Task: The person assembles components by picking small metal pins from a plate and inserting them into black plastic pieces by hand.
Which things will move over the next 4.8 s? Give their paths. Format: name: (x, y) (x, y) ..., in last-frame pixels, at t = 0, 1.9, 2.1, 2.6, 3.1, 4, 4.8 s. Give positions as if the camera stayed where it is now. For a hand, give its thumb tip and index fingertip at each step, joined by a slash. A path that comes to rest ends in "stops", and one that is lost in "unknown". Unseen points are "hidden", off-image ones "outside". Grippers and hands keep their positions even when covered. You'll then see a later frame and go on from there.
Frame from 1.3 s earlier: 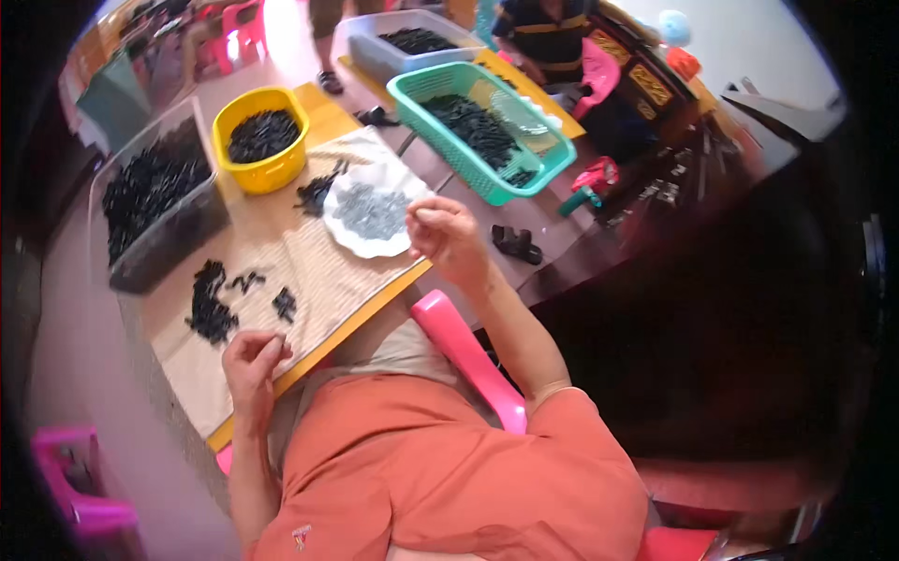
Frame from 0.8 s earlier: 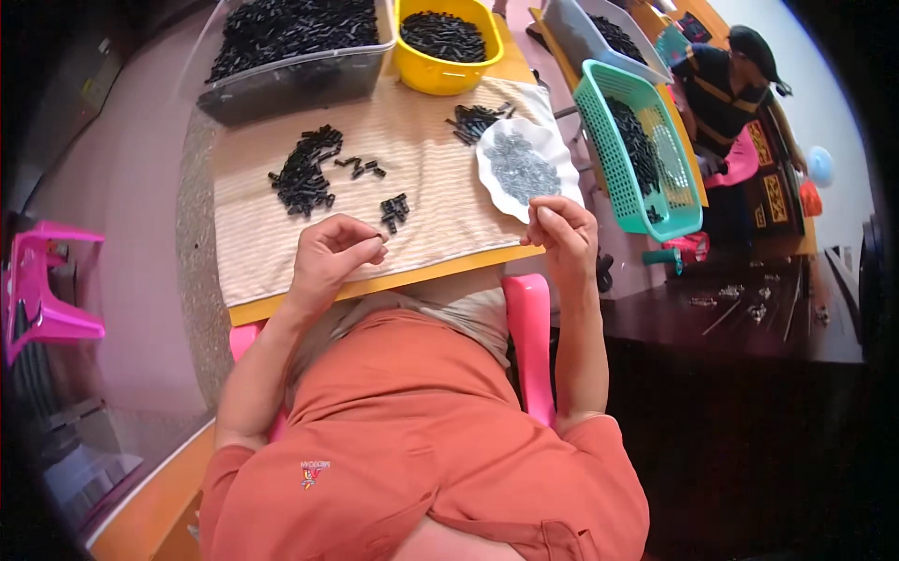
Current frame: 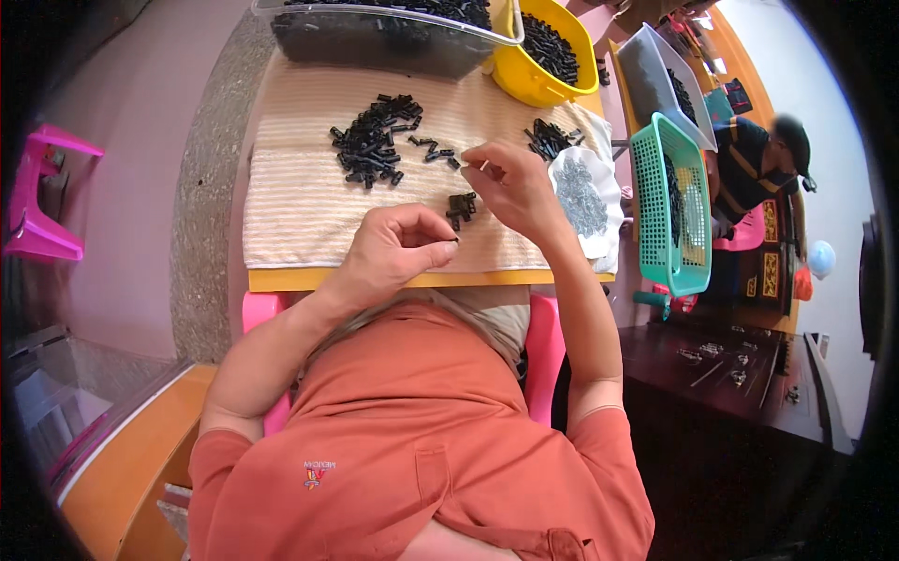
black plastic tube piece: (455, 240) (447, 233) (449, 232) (439, 232) (435, 230) (460, 241) (461, 251)
small metal pin: hidden hidden hidden (593, 208) (599, 207) (583, 224) (465, 249)
left hand: (450, 249)/(451, 240) (441, 240)/(441, 232) (440, 236)/(440, 230) (432, 232)/(432, 228) (428, 228)/(429, 224) (453, 246)/(454, 238) (455, 258)/(452, 239)
right hand: (469, 171)/(469, 159) (578, 210)/(578, 201) (577, 209)/(580, 204) (596, 213)/(595, 204) (599, 216)/(601, 210) (596, 218)/(596, 210) (470, 254)/(467, 248)

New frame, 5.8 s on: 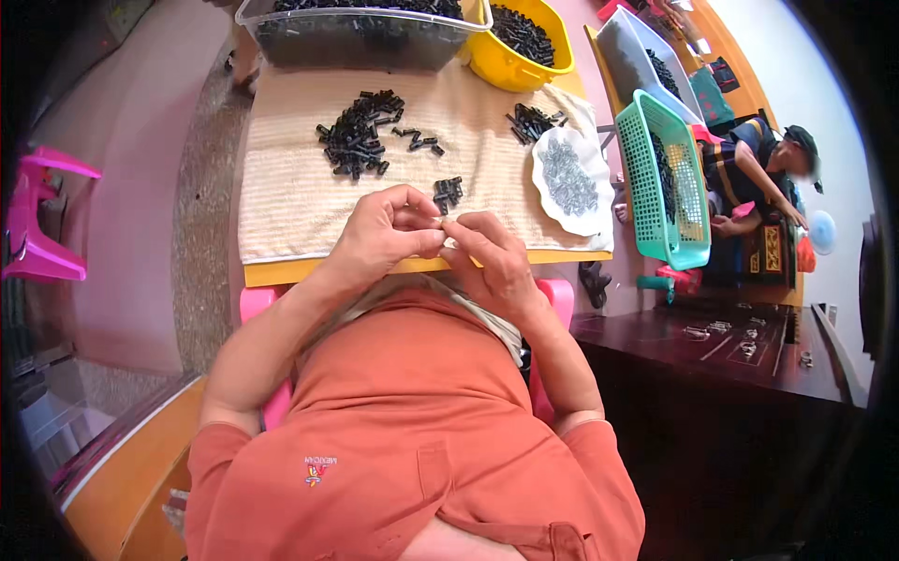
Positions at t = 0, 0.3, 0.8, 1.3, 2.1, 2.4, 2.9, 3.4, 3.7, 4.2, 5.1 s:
black plastic tube piece: (444, 231) (445, 222) (439, 211) (438, 208) (438, 208) (437, 208) (438, 207) (436, 202) (429, 198) (426, 195) (433, 204)
short black plastic cap: hidden hidden hidden hidden hidden hidden hidden (394, 118) (428, 143) (437, 191) (440, 202)
left hand: (440, 236)/(436, 217) (438, 228)/(436, 212) (434, 220)/(431, 207) (430, 215)/(427, 206) (430, 212)/(428, 208) (432, 215)/(429, 208) (432, 211)/(428, 205) (427, 207)/(423, 203) (422, 202)/(419, 200) (419, 199)/(419, 197) (426, 209)/(418, 197)
right hand: (451, 250)/(444, 226) (471, 203)/(469, 187) (448, 152)/(447, 142) (448, 162)/(449, 152) (447, 162)/(446, 154) (435, 146)/(433, 136) (417, 137)/(415, 129) (413, 130)/(405, 116) (433, 152)/(432, 140) (446, 194)/(442, 183) (446, 212)/(444, 199)

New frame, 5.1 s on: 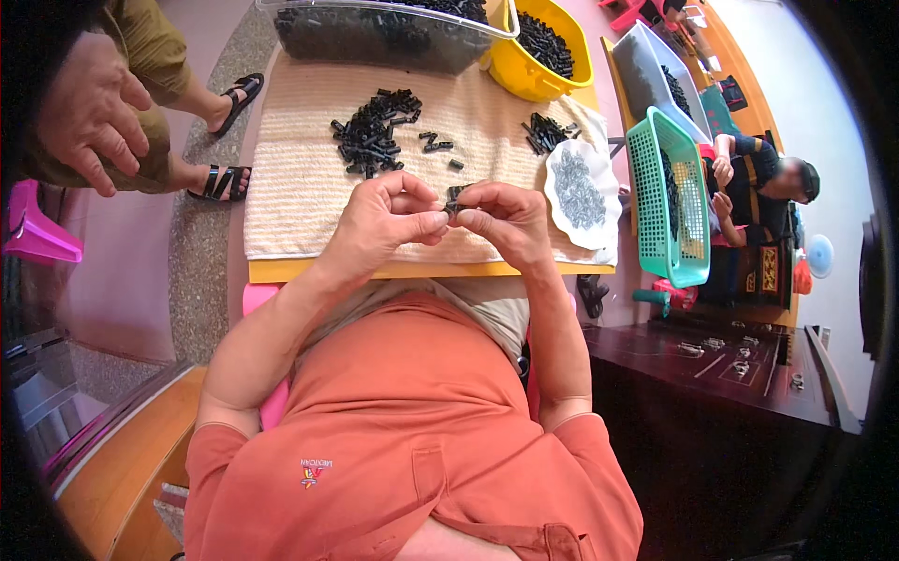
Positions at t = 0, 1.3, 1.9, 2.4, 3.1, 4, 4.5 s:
black plastic tube piece: (447, 210) (443, 245) (448, 239) (451, 225) (445, 223) (452, 226) (453, 228)
short black plastic cap: (454, 208) (447, 245) (452, 238) (454, 222) hidden hidden hidden
left hand: (440, 215)/(432, 201) (438, 257)/(439, 226) (440, 244)/(436, 219) (444, 233)/(438, 208) (443, 234)/(434, 205) (442, 223)/(436, 205) (445, 218)/(444, 206)
right hand: (459, 219)/(457, 205) (454, 254)/(447, 244) (454, 249)/(451, 234) (437, 252)/(451, 210) (437, 240)/(453, 214) stops

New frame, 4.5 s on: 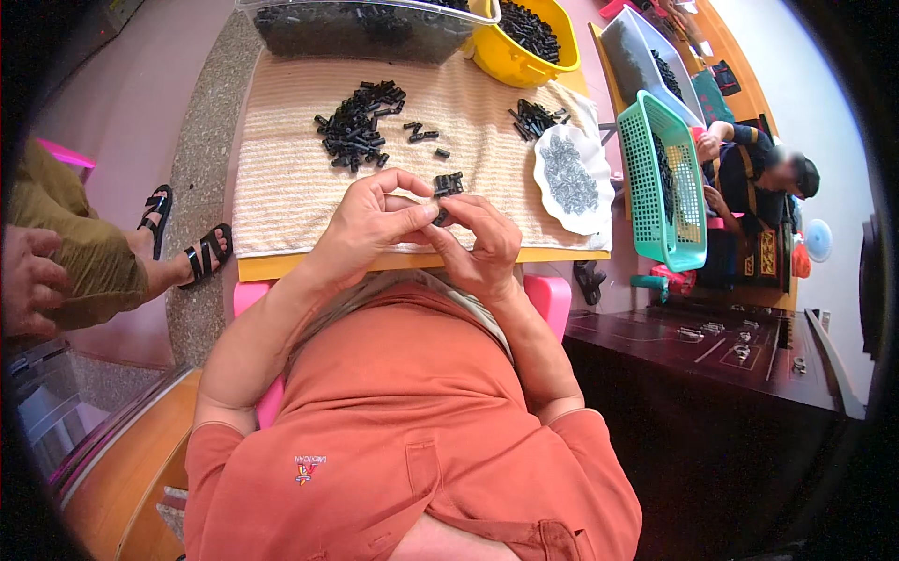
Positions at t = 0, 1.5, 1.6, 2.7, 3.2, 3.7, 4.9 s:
black plastic tube piece: (440, 216) (498, 162) (492, 166) (472, 172) (467, 180) (462, 182) (447, 180)
left hand: (430, 207)/(430, 195) (442, 177)/(448, 169) (445, 176)/(453, 166) (464, 186)/(466, 178) (456, 189)/(457, 187) (452, 193)/(452, 194) (436, 179)/(441, 183)
right hand: (426, 227)/(444, 201) (478, 169)/(517, 136) (472, 173)/(508, 141) (486, 170)/(484, 169) (474, 178)/(481, 185) (466, 188)/(474, 188) (438, 198)/(457, 166)

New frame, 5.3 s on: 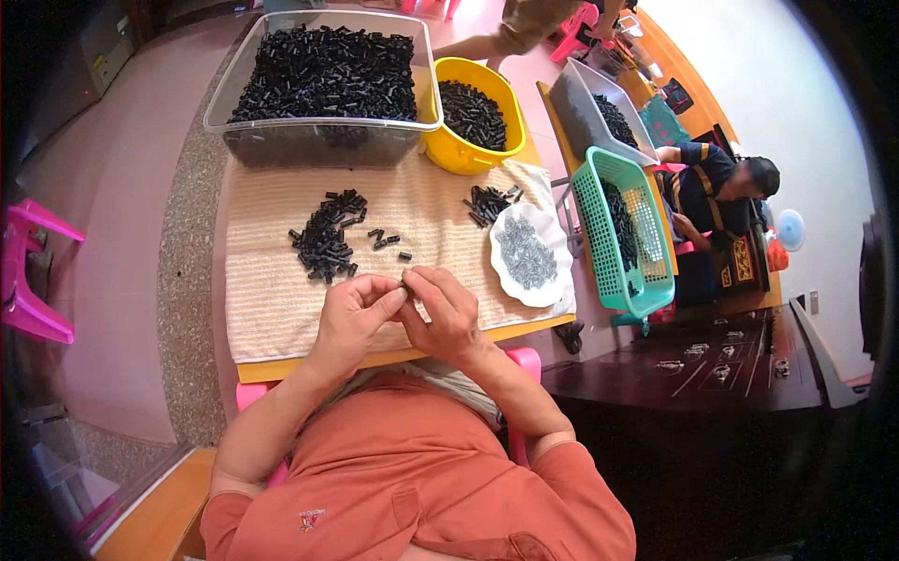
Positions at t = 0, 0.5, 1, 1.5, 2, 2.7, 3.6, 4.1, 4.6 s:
black plastic tube piece: (406, 288) (444, 254) hidden hidden hidden hidden hidden hidden hidden
left hand: (401, 292)/(405, 290) (398, 292)/(400, 286) (401, 294)/(401, 288) (394, 293)/(389, 284) (400, 293)/(396, 285) (351, 251)/(349, 251) (348, 246)/(347, 245) (401, 313)/(397, 307) (404, 341)/(401, 330)
right hand: (403, 297)/(410, 271) (439, 264)/(449, 237) (487, 116)/(499, 95) (495, 128)/(497, 114) (436, 231)/(434, 211) (404, 241)/(401, 225) (420, 277)/(419, 255) (426, 296)/(419, 267) (426, 281)/(423, 259)

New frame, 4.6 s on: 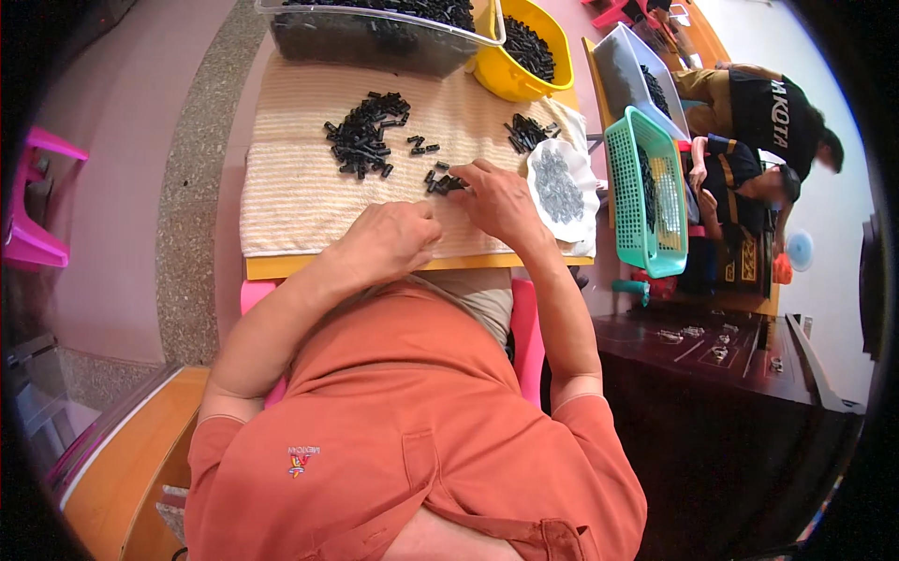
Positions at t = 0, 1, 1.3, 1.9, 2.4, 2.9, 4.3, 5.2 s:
left hand: (428, 251)/(426, 240) (438, 190)/(441, 185) (437, 192)/(439, 188) (445, 208)/(441, 190) (437, 199)/(438, 191) (441, 202)/(444, 191) (439, 200)/(439, 193) (445, 207)/(447, 199)
right hand: (458, 195)/(457, 173) (440, 205)/(445, 195) (441, 211)/(448, 202) (442, 224)/(444, 202) (506, 538)/(488, 529) outside (554, 201)/(552, 199) (521, 198)/(528, 185)

